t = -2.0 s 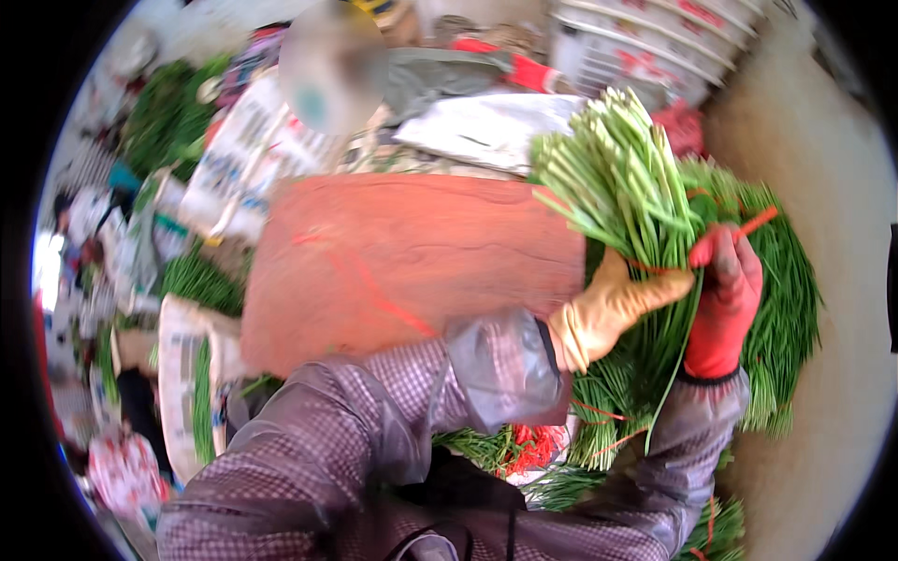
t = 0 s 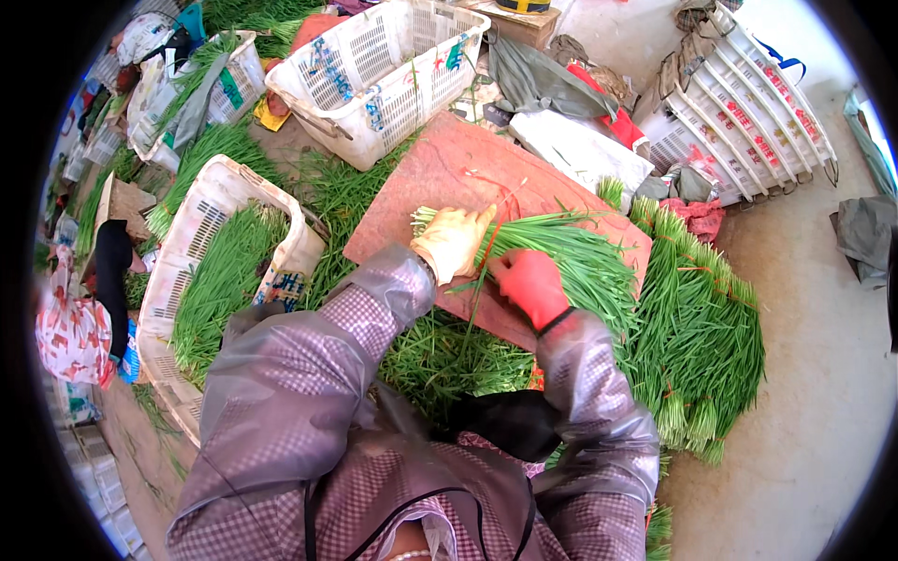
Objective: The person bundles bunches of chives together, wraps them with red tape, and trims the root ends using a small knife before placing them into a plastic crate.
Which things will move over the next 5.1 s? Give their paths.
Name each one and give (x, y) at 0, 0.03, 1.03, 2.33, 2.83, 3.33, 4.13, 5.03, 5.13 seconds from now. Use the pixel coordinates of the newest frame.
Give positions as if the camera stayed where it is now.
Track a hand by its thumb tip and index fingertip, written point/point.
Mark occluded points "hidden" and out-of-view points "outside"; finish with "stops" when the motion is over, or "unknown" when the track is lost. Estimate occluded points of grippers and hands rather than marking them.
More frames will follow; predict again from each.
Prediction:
large bundle of chives: (540, 252) (540, 253) (540, 265) (530, 255) (529, 250) (516, 252) (523, 254) stops
red tape strip: (488, 248) (489, 247) (483, 281) (462, 334) stops
left hand: (473, 261)/(487, 207) (472, 261)/(487, 208) (476, 259)/(485, 219) (478, 264)/(483, 220) (476, 270)/(485, 222) (396, 194)/(418, 185) (469, 248)/(460, 237) (460, 270)/(464, 269) (459, 265)/(465, 269)
right hand: (492, 261)/(503, 267) (487, 265)/(503, 269) (477, 290)/(471, 299) (546, 253)/(548, 248) (497, 278)/(507, 202) (489, 287)/(499, 213) (494, 287)/(504, 215) stops

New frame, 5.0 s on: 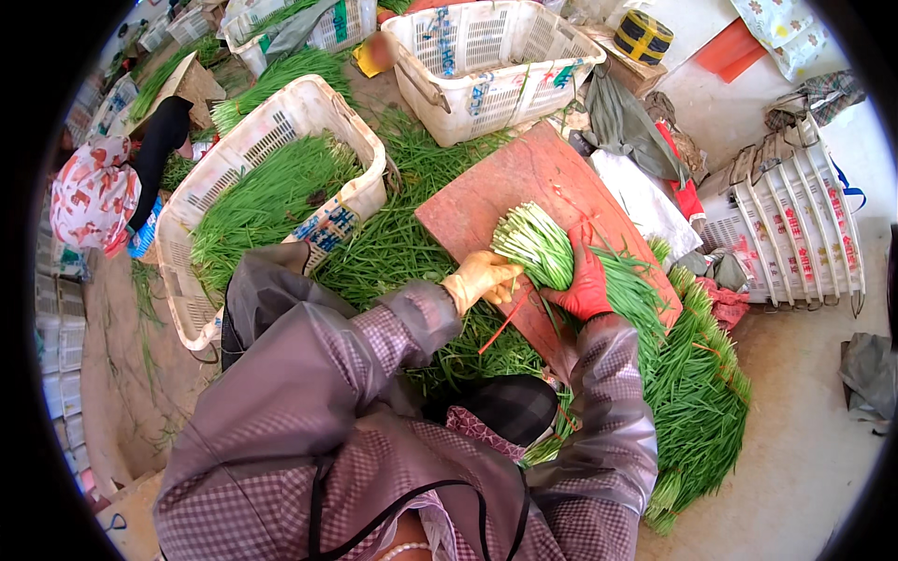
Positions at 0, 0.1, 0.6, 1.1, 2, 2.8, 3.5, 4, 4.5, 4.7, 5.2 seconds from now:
large bundle of chives: (582, 273) (584, 273) (582, 277) (588, 282) (573, 273) (540, 228) (540, 228) (540, 228) hidden hidden hidden
white plastic crate of chives: (269, 203) (269, 203) (269, 203) (269, 203) (261, 213) (282, 221) stops
small dark rag: (316, 198) (316, 198) (316, 198) (316, 198) (316, 198) (316, 198) (316, 198) (326, 202) (351, 124) (373, 108) (414, 101)
left hand: (518, 269)/(519, 271) (518, 264)/(520, 271) (474, 255)/(473, 266) (364, 302)/(363, 294) (165, 268)/(161, 259) (222, 257)/(202, 223) (224, 257)/(212, 234) (226, 261)/(214, 247) (227, 263)/(217, 250) stops
right hand: (543, 292)/(574, 233) (543, 294)/(573, 233) (539, 299)/(573, 231) (545, 289)/(575, 231) (565, 297)/(591, 231) (325, 234)/(302, 211) (273, 253)/(264, 246) (327, 207)/(336, 201) (357, 119)/(363, 122) (383, 102)/(389, 102) (418, 113)/(424, 86)

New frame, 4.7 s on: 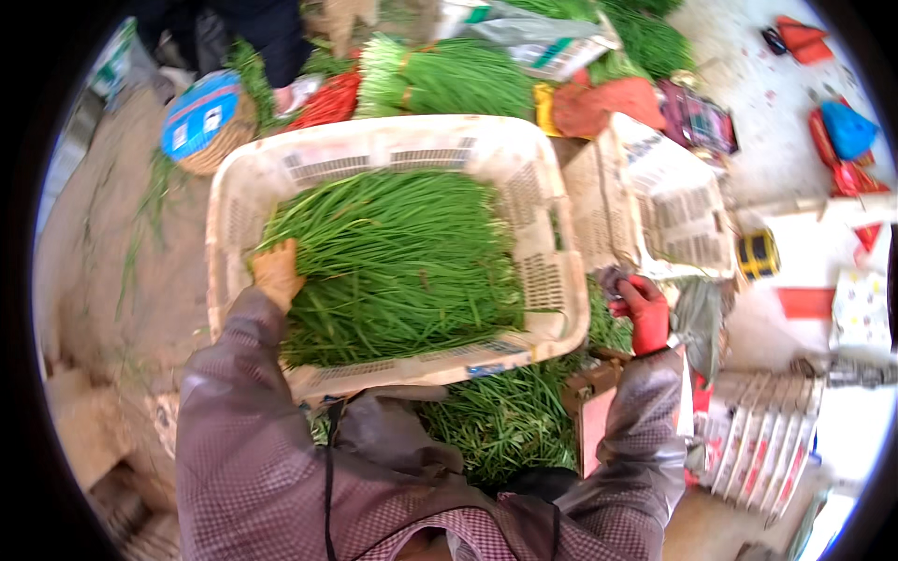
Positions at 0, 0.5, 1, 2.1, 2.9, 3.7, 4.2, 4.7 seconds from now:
loose bunch of chives: hidden hidden (319, 243) (312, 261) (335, 225) (340, 229) (364, 224) (337, 267)
small dark rag: (612, 280) (636, 290) hidden hidden hidden hidden hidden hidden
left hand: (301, 279)/(289, 246) (304, 276)/(295, 252) (310, 280)/(304, 254) (307, 290)/(297, 259) (259, 237)/(273, 221) (266, 232)/(287, 211) (301, 238)/(291, 221) (338, 263)/(323, 223)
right hand: (625, 285)/(623, 279) (629, 301)/(649, 278) (328, 287)/(296, 220) (315, 300)/(290, 246) (340, 244)/(336, 202) (334, 244)/(334, 194) (358, 239)/(358, 194) (334, 286)/(309, 228)

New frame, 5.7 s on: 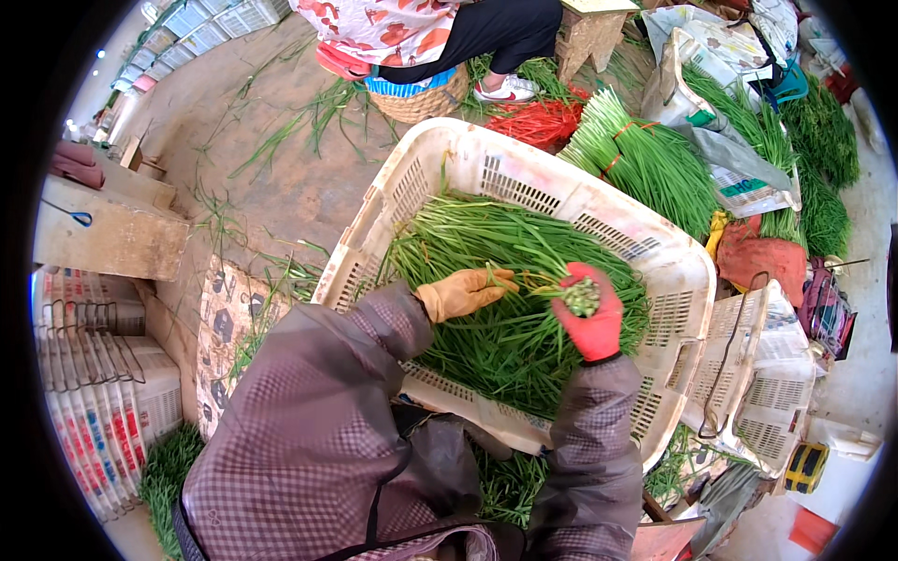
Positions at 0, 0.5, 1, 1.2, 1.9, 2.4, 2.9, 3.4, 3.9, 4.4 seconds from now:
loose bunch of chives: (568, 300) (523, 311) (692, 325) (709, 319) outside outside outside outside hidden outside
left hand: (501, 300)/(518, 287) (523, 299)/(537, 286) (493, 270)/(490, 247) (498, 268)/(498, 247) (466, 558)/(514, 548) outside outside outside outside outside
right hand: (556, 301)/(572, 268) (513, 311)/(510, 279) (758, 334)/(786, 318) (698, 399)/(696, 384) outside outside outside outside outside outside

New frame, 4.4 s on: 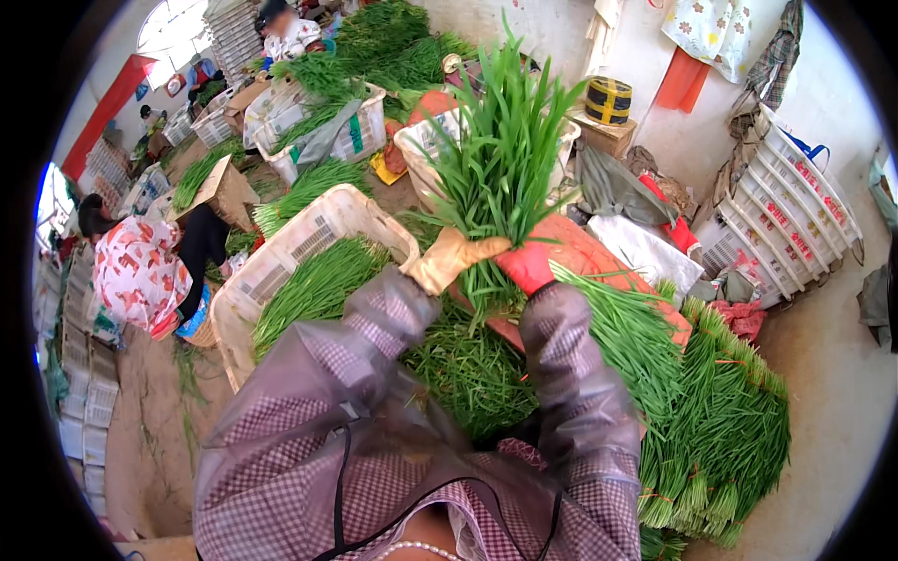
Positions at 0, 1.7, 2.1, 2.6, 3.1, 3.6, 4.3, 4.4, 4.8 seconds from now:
loose bunch of chives: (494, 196) (287, 332) (291, 335) (294, 339) (286, 359) (283, 359) (281, 366) (282, 366) (271, 382)
left hand: (508, 242)/(510, 223) (224, 308)/(229, 310) (227, 328)/(234, 329) (232, 337)/(235, 332) (213, 340)/(215, 336) (213, 334)/(217, 326) (208, 342)/(210, 336) (209, 343)/(210, 335) (196, 358)/(198, 351)
right hand: (480, 247)/(492, 213) (490, 368)/(499, 363) (345, 349)/(370, 326) (453, 363)/(459, 355) (413, 338)/(411, 337) (434, 352)/(443, 349) (424, 376)/(425, 367) (392, 369)/(392, 356) (394, 381)/(391, 377)

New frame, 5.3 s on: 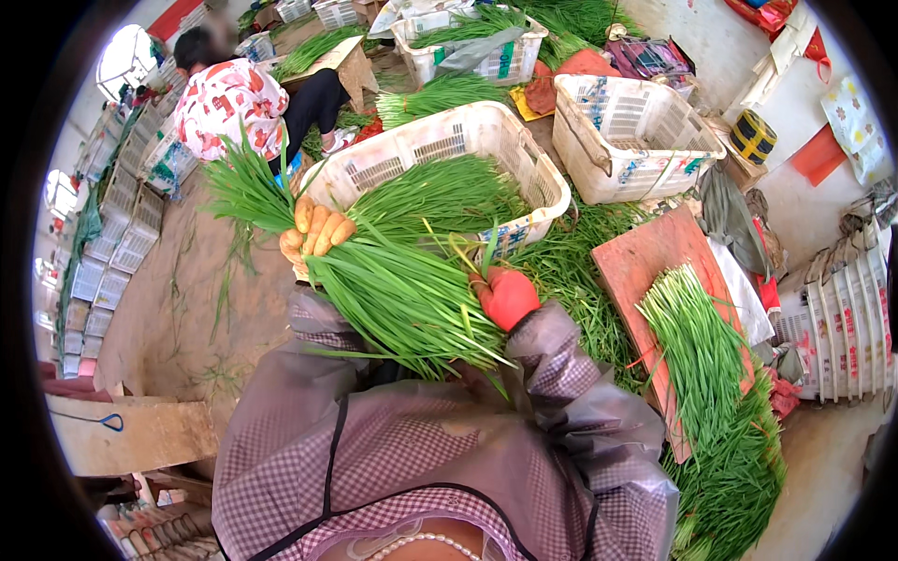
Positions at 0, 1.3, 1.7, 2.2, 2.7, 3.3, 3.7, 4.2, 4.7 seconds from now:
loose bunch of chives: (372, 280) (382, 288) (379, 282) (394, 284) (431, 280) (415, 254) stops
left hand: (293, 241)/(296, 233) (300, 254)/(311, 246) (283, 255)/(294, 246) (321, 248)/(342, 244) (371, 232)/(388, 229) (337, 194)/(342, 190) (335, 191)/(341, 186) (335, 201)/(342, 192) (346, 197)/(353, 187)
right hand: (468, 287)/(475, 277) (463, 271)/(472, 262) (530, 293)/(531, 283) (517, 312)/(513, 314) (522, 247)/(507, 218) (568, 299)/(557, 299) (579, 293)/(569, 287) (559, 303)/(552, 304) (496, 257)/(508, 254)

